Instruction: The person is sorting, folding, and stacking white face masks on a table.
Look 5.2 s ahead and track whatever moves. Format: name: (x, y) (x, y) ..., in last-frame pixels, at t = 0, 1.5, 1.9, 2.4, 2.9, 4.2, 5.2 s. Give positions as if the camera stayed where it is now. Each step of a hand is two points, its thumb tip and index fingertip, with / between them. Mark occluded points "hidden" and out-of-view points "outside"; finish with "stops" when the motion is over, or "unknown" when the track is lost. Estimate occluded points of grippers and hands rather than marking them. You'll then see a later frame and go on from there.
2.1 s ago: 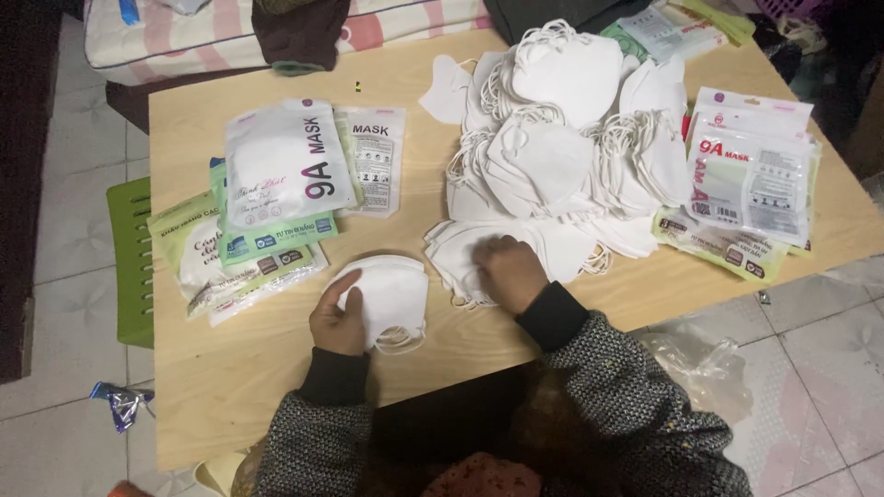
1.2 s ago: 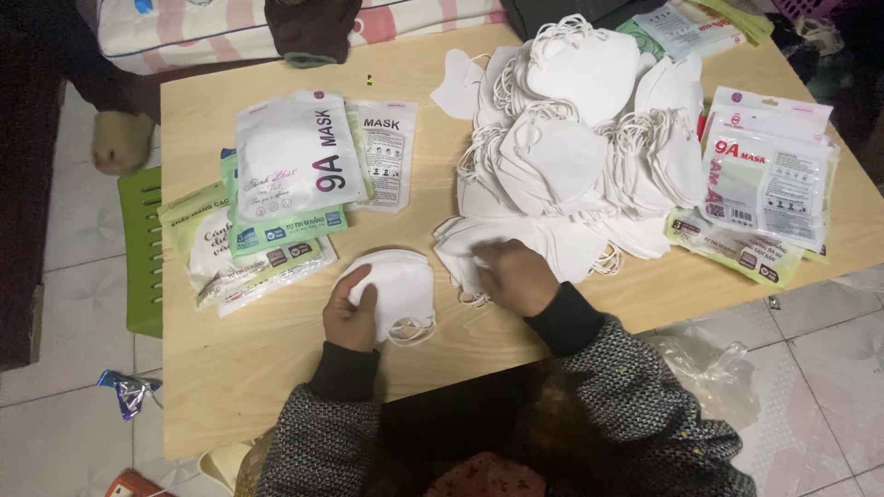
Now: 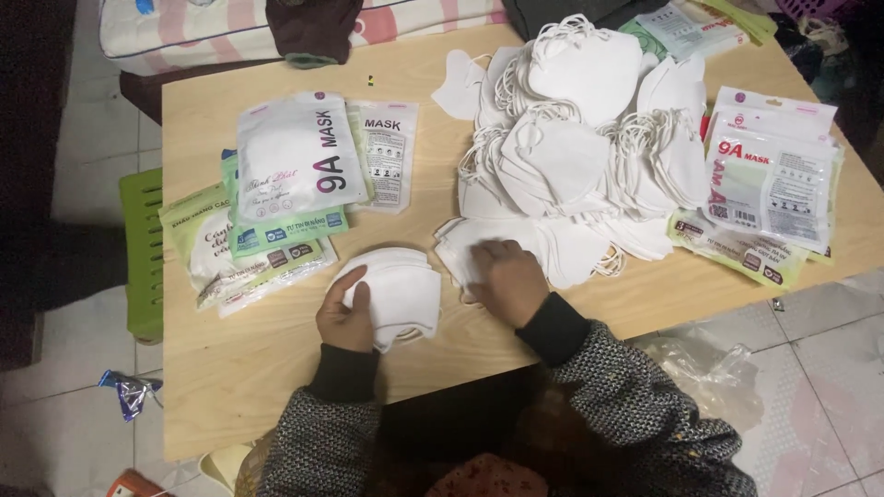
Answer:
stack of white face masks: (396, 293) (400, 290) (401, 291) (399, 296) (400, 292) (421, 316) (422, 303)
left hand: (364, 287)/(361, 270) (389, 279)/(384, 269) (377, 289)/(373, 268) (388, 284)/(387, 277) (379, 290)/(378, 271) (367, 280)/(382, 273) (417, 316)/(403, 270)
right hand: (474, 288)/(472, 249) (435, 318)/(419, 301) (487, 284)/(485, 255) (439, 312)/(432, 297) (476, 291)/(478, 260) (439, 313)/(440, 288) (428, 315)/(428, 283)

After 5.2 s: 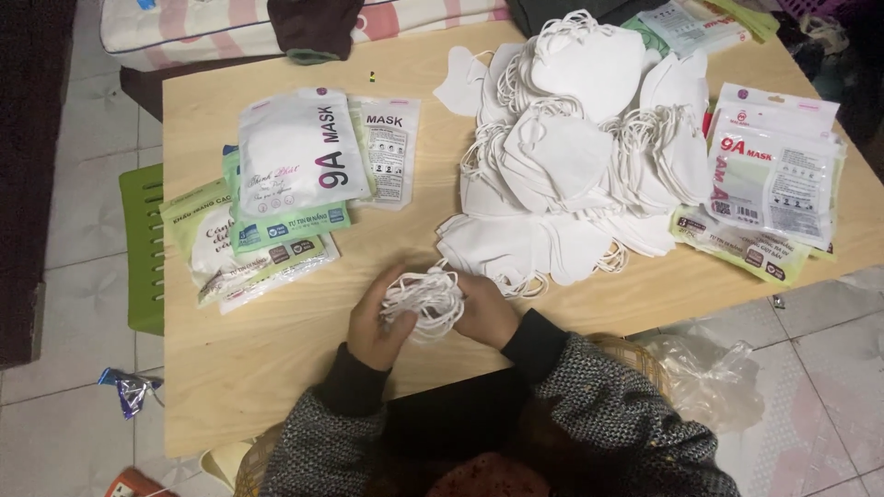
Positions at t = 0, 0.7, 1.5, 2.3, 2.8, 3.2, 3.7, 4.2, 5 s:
stack of white face masks: (423, 301) (406, 289) (412, 293) (416, 294) stops
left hand: (418, 314)/(404, 267) (379, 287)/(387, 277) (384, 284)/(406, 278) (388, 289)/(407, 278) stops
right hand: (429, 313)/(429, 281) (464, 268)/(450, 244) (452, 292)/(445, 249) (453, 292)/(449, 246) (460, 286)/(447, 273) (459, 288)/(456, 243) (458, 293)/(451, 266) (449, 307)/(442, 279) (449, 304)/(440, 275)

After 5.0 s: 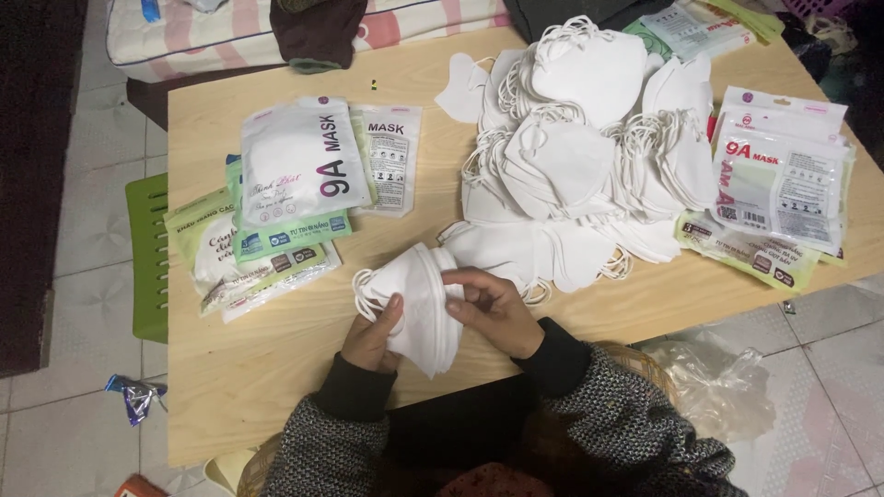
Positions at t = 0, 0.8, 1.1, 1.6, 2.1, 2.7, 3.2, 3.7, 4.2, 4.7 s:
stack of white face masks: (420, 306) (420, 307) (421, 307) (421, 307) (423, 308) (423, 307) (424, 306) (423, 306) (427, 321) (353, 278)
left hand: (393, 298)/(409, 283) (393, 297)/(409, 282) (392, 301)/(408, 286) (394, 300)/(409, 283) (393, 299)/(409, 282) (396, 300)/(409, 282) (398, 300)/(407, 283) (398, 301)/(404, 287) (419, 328)/(416, 299) (356, 302)/(325, 296)
right hand: (448, 311)/(438, 282) (456, 303)/(445, 275) (449, 300)/(440, 259) (456, 305)/(445, 274) (449, 313)/(440, 273) (447, 322)/(441, 277) (440, 344)/(437, 274) (440, 322)/(453, 243) (453, 319)/(435, 289) (726, 227)/(733, 198)

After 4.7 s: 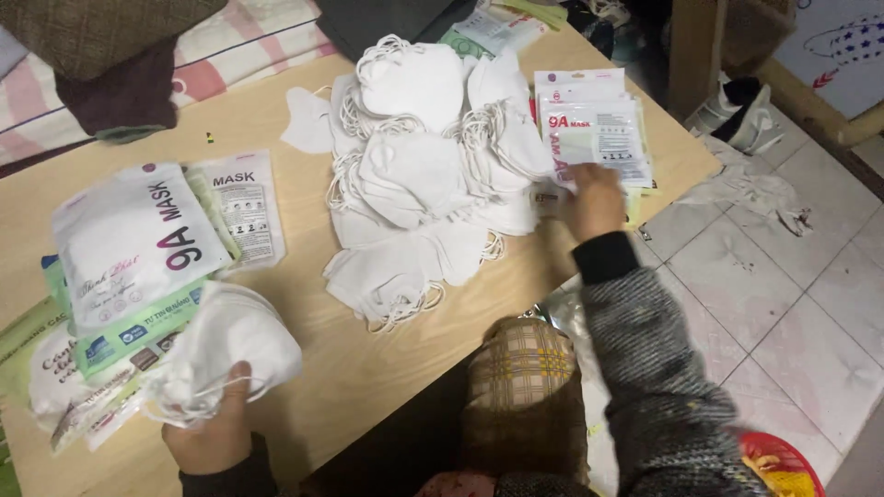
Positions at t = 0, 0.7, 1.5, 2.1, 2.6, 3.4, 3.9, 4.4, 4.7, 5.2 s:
stack of white face masks: (232, 348) (194, 350) (182, 357) (178, 359) (153, 373) (359, 250) (382, 236) (345, 296) (326, 327) (334, 337)
clear mask bag with red 9A lettering: (597, 144) (596, 145) (585, 141) (605, 141) (397, 295) (264, 360) (257, 345) (258, 352) (247, 376) (234, 361)
left hand: (242, 373)/(203, 379) (205, 378)/(180, 370) (195, 384)/(180, 377) (195, 385)/(181, 379) (176, 391)/(129, 389) (306, 343)/(283, 331) (352, 350)/(326, 316) (336, 338)/(327, 330) (311, 348)/(311, 344) (298, 351)/(291, 329)
right hand: (572, 195)/(569, 170) (600, 202)/(595, 177) (605, 171)/(611, 173) (613, 164)/(628, 173) (404, 232)/(399, 230) (378, 250)/(382, 235) (393, 239)/(395, 225) (361, 304)/(357, 274) (345, 332)/(337, 308) (350, 344)/(334, 312)

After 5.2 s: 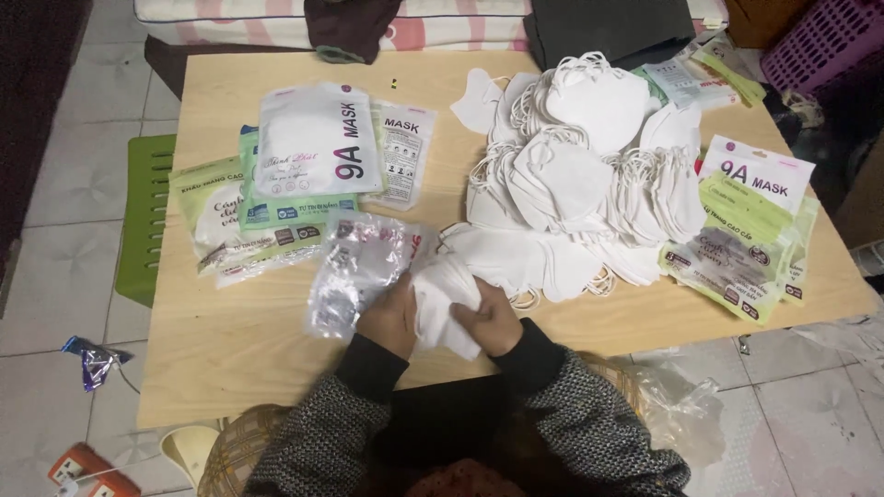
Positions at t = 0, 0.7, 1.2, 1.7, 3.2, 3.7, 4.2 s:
stack of white face masks: (442, 297) (421, 282) (443, 350) (410, 270) hidden hidden hidden
clear mask bag with red 9A lettering: (366, 276) (414, 285) (446, 364) (415, 265) (455, 133) stops
stack of white face masks: hidden hidden hidden hidden (472, 262) (414, 289) (414, 291)
left hand: (410, 294)/(408, 273) (464, 335)/(468, 309) (436, 323)/(386, 255) (376, 278)/(365, 271) (425, 282)/(402, 252) (382, 282)/(379, 271) (389, 273)/(392, 262)
right hand: (454, 309)/(450, 275) (489, 286)/(440, 283) (506, 278)/(487, 272) (451, 296)/(455, 265) (498, 259)/(495, 254) (498, 268)/(503, 250) (513, 258)/(510, 250)

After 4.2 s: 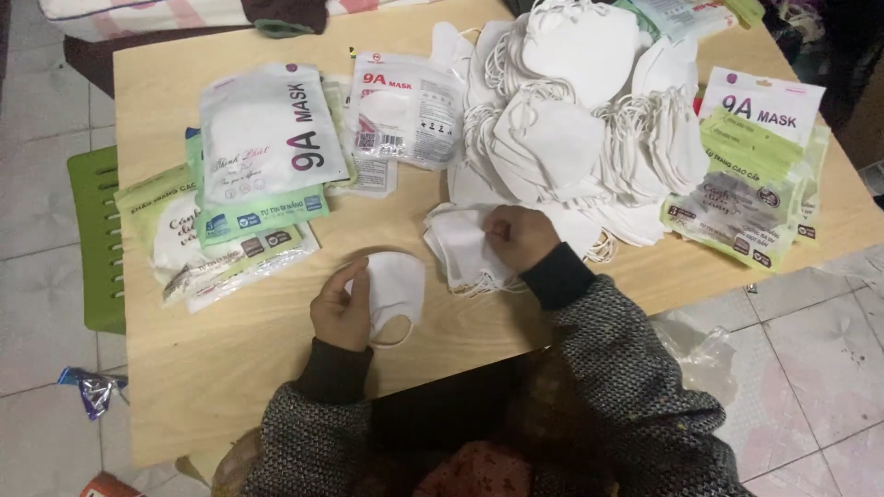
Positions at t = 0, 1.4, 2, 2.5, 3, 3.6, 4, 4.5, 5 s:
left hand: (361, 274)/(363, 262) (341, 272)/(328, 247) (351, 280)/(360, 263) (356, 276)/(359, 262) (376, 279)/(368, 265) (347, 282)/(354, 265) (365, 273)/(362, 265) (349, 288)/(354, 265) (368, 290)/(371, 272)
right hand: (494, 239)/(491, 230) (478, 247)/(475, 233) (460, 255)/(465, 243) (462, 262)/(467, 244) (412, 310)/(405, 300) (457, 273)/(449, 246) (422, 297)/(406, 269) (457, 279)/(460, 247) (464, 259)/(458, 245)

